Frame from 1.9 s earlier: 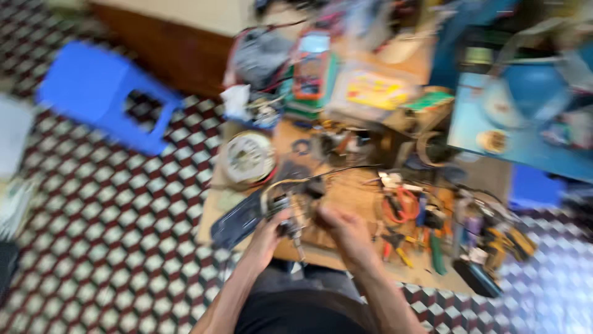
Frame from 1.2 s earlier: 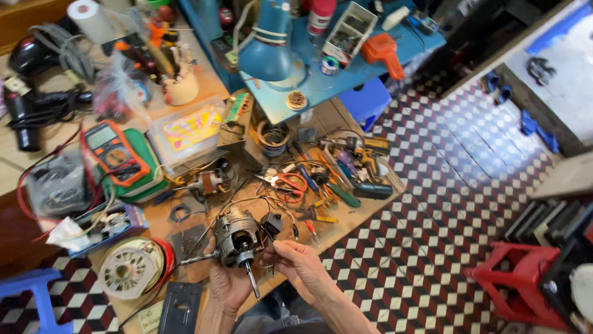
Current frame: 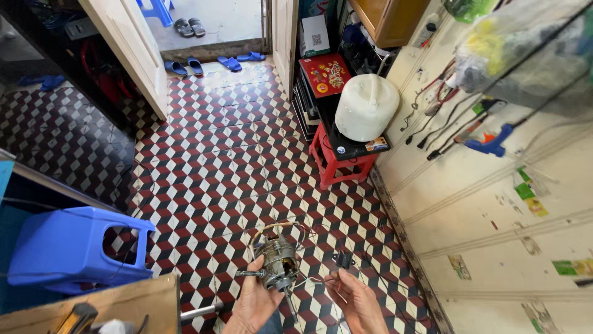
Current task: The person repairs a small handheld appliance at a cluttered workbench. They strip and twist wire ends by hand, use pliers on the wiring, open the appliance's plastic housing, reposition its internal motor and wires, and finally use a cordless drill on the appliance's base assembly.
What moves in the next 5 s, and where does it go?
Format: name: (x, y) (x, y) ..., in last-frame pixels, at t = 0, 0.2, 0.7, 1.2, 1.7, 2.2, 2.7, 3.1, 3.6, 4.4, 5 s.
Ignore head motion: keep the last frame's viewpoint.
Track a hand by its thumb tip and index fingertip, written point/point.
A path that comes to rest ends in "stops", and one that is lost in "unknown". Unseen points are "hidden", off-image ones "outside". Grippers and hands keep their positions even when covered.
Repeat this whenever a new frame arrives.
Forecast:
grey metal fan motor with black capacitor: (277, 263) (277, 221) (290, 158) (345, 199) (346, 208) (352, 200) (350, 199) hidden hidden hidden hidden
metal tweezers: hidden hidden hidden (377, 215) (377, 215) (376, 217) (361, 236) (355, 198) (293, 150) outside outside
left hand: (259, 257)/(281, 256) (262, 213)/(280, 216) (284, 151)/(293, 162) (353, 192)/(350, 197) (351, 209)/(343, 209) (357, 206)/(354, 203) (341, 217)/(332, 203) (312, 217)/(311, 220) (284, 189)/(284, 190) outside outside
right hand: (344, 270)/(334, 276) (334, 228)/(326, 234) (330, 188)/(323, 191) (370, 226)/(365, 230) (357, 218)/(353, 222) (372, 228)/(381, 226) (356, 247)/(355, 248) (337, 214)/(336, 213) (296, 182)/(289, 179) outside outside

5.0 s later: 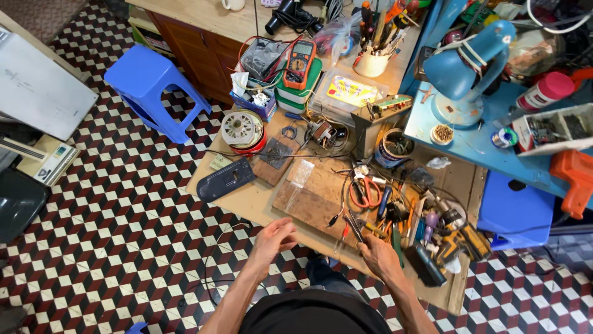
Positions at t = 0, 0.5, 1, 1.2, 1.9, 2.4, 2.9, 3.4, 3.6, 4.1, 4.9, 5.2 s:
metal tweezers: (355, 227) (354, 194) (341, 178) (345, 170) stops
bundle of yellow and white motor wires: (312, 116) (312, 116) (312, 116) (312, 116) (312, 116) (307, 119) (343, 148) (339, 166) (339, 168) (341, 163) (343, 155) (344, 153)
left hand: (289, 226)/(291, 221) (277, 208)/(280, 210) (307, 162)/(308, 164) (320, 156)/(318, 156) (312, 135)/(308, 137) (313, 127)/(306, 129) (335, 158)/(335, 151) (329, 180)/(334, 173) (331, 184)/(333, 181) (335, 177)/(338, 177) (336, 166)/(339, 170) (339, 168)/(340, 174)
right hand: (359, 242)/(362, 241) (348, 217)/(354, 218) (355, 234)/(363, 229) (350, 246)/(359, 243) (342, 173)/(344, 174) (336, 175)/(338, 179) (355, 166)/(347, 170) (353, 181)/(343, 188) (340, 186)/(340, 188) (341, 177)/(343, 179) (343, 170)/(342, 173) (339, 165)/(338, 168)

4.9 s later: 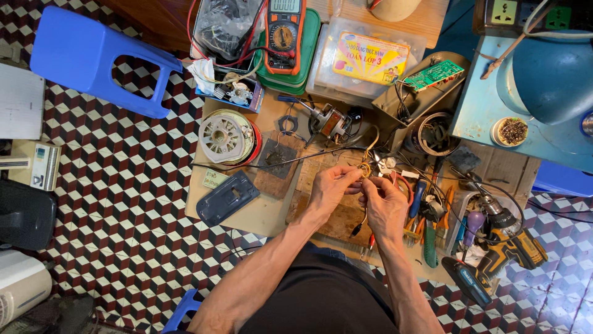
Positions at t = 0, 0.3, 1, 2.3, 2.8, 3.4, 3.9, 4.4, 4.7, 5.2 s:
bundle of yellow and white motor wires: (366, 167) (367, 163) (356, 166) (383, 181) (376, 194) (356, 193) (361, 190) (361, 183) (361, 179) (374, 173)
left hand: (356, 172)/(359, 172) (359, 170)/(361, 174) (348, 172)/(345, 172) (336, 145)/(325, 132) (366, 155)/(375, 163) (359, 166)/(360, 180) (361, 200)/(365, 219) (355, 199)/(356, 217) (364, 224)/(361, 240) (362, 183)/(381, 174)
right hand: (366, 180)/(365, 180) (361, 177)/(360, 176) (361, 170)/(360, 163) (402, 195)/(404, 193) (384, 212)/(379, 210) (361, 155)/(350, 166) (367, 139)/(360, 151) (371, 167)/(351, 166) (356, 178)/(345, 176) (370, 181)/(365, 187)

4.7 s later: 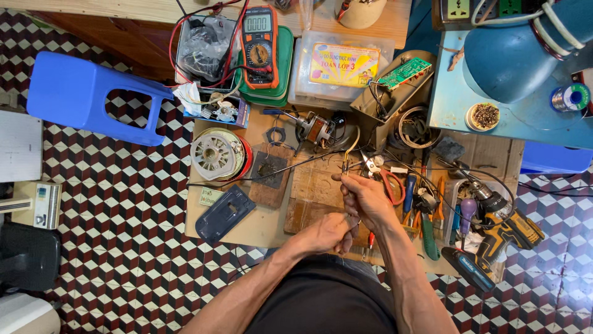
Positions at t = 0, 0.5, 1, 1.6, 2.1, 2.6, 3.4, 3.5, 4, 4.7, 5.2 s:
small fan motor with copper-brown core: (315, 128) (315, 128) (315, 128) (315, 128) (315, 128) (315, 128) (318, 135) (317, 134) (298, 185) (317, 213) (321, 214)
bundle of yellow and white motor wires: (347, 176) (358, 168) (347, 183) (355, 186) (361, 176) (359, 173) (379, 193) (380, 195) (409, 209) (404, 234) (407, 222)
left hand: (357, 222)/(357, 237) (351, 182)/(367, 170) (328, 177)/(334, 176) (341, 187)/(357, 180) (348, 172)/(350, 168) (352, 187)/(349, 184) (309, 151)/(322, 124) (311, 151)/(320, 122) (310, 198)/(285, 172) (328, 225)/(307, 202) (332, 225)/(306, 197)
right hand: (344, 178)/(334, 177) (358, 178)/(355, 185) (372, 205)/(370, 207) (359, 199)/(361, 200) (387, 182)/(393, 166) (352, 181)/(352, 169) (395, 196)/(382, 191) (398, 198)/(384, 193) (451, 216)/(435, 208) (440, 239)/(430, 235) (441, 214)/(433, 203)

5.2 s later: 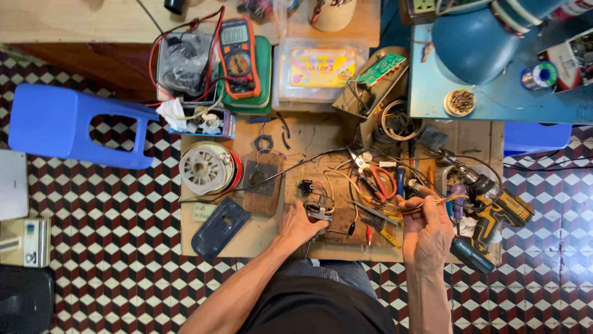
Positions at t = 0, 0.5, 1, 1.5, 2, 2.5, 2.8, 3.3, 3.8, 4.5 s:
bundle of yellow and white motor wires: (398, 210) (395, 188) (384, 166) (366, 167) (357, 170) (357, 180) (355, 180) (346, 192) stops
left hand: (327, 224)/(299, 199) (380, 209)/(389, 191) (369, 173)/(369, 166) (372, 158)/(372, 156) (351, 155)/(355, 159) (353, 179)/(357, 166) (347, 168)/(351, 163) (345, 192)/(349, 180) (340, 181)/(343, 181) (345, 184)/(346, 180)
right hand: (430, 197)/(420, 188) (417, 176)/(400, 174) (391, 170)/(375, 182) (365, 176)/(367, 178) (365, 176)/(354, 177) (367, 182)/(355, 178) (361, 186)/(352, 180) (355, 201)/(343, 198) (356, 200)/(347, 196) (357, 197)/(345, 192)

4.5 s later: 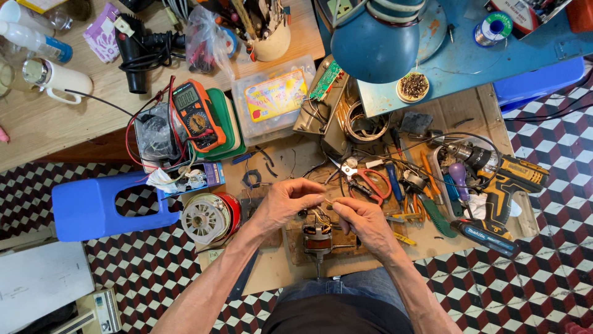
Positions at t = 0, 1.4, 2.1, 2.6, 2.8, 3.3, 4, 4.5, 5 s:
bundle of yellow and white motor wires: (327, 201) (360, 220) (364, 205) (366, 202) (350, 197) (338, 187) (363, 180) (373, 196) (362, 181)
olive-beige plastic fan housing with circuit board: (323, 104) (324, 109) (277, 178) (292, 184) (293, 184) (297, 182) (309, 180) (311, 183) (315, 182)
left hand: (319, 198)/(322, 192) (341, 133)/(328, 138) (304, 185)/(300, 178) (303, 180)/(311, 178) (299, 176)/(309, 175) (292, 175)/(304, 177) (295, 172)/(309, 173) (316, 175)/(325, 171) (323, 179)/(335, 176)
right hand: (339, 206)/(329, 203) (375, 221)/(367, 218) (376, 206)/(370, 199) (378, 198)/(370, 190) (366, 196)/(358, 189) (343, 196)/(339, 194) (379, 185)/(373, 182) (387, 196)/(379, 198) (369, 187)/(364, 182)

